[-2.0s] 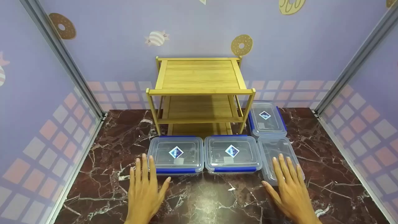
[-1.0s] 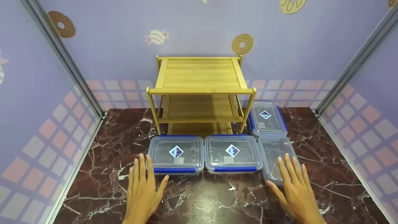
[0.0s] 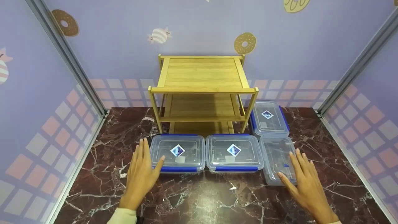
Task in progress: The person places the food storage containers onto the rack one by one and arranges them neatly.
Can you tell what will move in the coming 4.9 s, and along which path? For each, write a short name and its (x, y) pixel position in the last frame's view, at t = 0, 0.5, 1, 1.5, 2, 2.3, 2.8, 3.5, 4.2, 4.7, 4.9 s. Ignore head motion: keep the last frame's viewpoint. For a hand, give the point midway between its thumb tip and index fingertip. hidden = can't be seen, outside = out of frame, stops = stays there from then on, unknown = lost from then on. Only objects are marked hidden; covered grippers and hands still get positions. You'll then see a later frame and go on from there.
left hand: (153, 146) (150, 130) (150, 118) (155, 111) (158, 110) stops
right hand: (282, 161) (287, 159) (290, 157) (290, 155) (290, 153) (290, 153) (291, 149) (290, 147) (290, 149) (291, 151) (291, 153)

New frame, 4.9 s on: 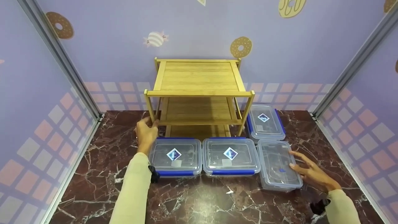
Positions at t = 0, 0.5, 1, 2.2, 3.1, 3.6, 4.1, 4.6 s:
clear container with light blue rim and small blue vent: (279, 165) (280, 165) (284, 167) (284, 163) (250, 159) (226, 149) (205, 130) (193, 104)
right hand: (288, 156) (289, 158) (295, 160) (299, 158) (265, 150) (241, 140) (222, 121) (209, 96)

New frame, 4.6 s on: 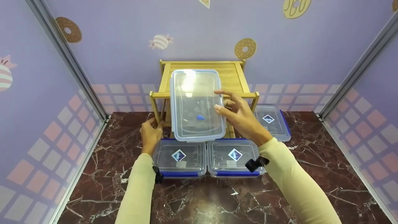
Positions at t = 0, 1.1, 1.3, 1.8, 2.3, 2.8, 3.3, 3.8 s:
clear container with light blue rim and small blue vent: (197, 105) (189, 85) (189, 84) (187, 82) (185, 80) (182, 74) (181, 72) (180, 70)
right hand: (214, 98) (203, 76) (203, 74) (199, 75) (196, 79) (193, 77) (192, 74) (193, 73)

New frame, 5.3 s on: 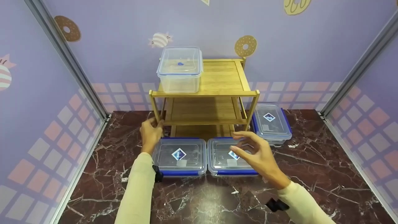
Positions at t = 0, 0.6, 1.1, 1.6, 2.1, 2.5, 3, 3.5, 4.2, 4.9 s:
clear container with dark blue clips and diamond label: (271, 123) (271, 123) (271, 123) (271, 123) (271, 123) (268, 121) (269, 122) (270, 126) (272, 129) (276, 132)
right hand: (231, 139) (268, 138) (282, 132) (285, 126) (286, 124) (284, 124) (284, 125) (285, 129) (284, 129) (286, 133)

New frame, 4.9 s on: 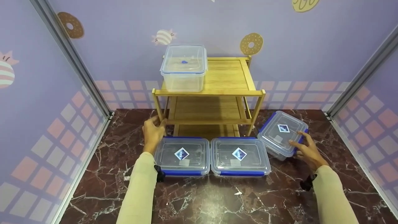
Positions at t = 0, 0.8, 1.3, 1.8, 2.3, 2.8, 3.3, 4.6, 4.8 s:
clear container with dark blue clips and diamond label: (282, 134) (284, 135) (292, 137) (296, 138) (298, 138) (297, 138) (293, 132) (263, 100) (256, 96)
right hand: (291, 134) (294, 135) (303, 137) (308, 139) (312, 141) (314, 141) (312, 135) (283, 99) (277, 94)

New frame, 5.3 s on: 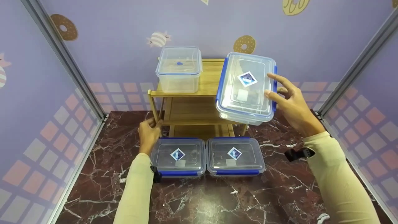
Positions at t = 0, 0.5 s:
right hand: (264, 82) (259, 74)

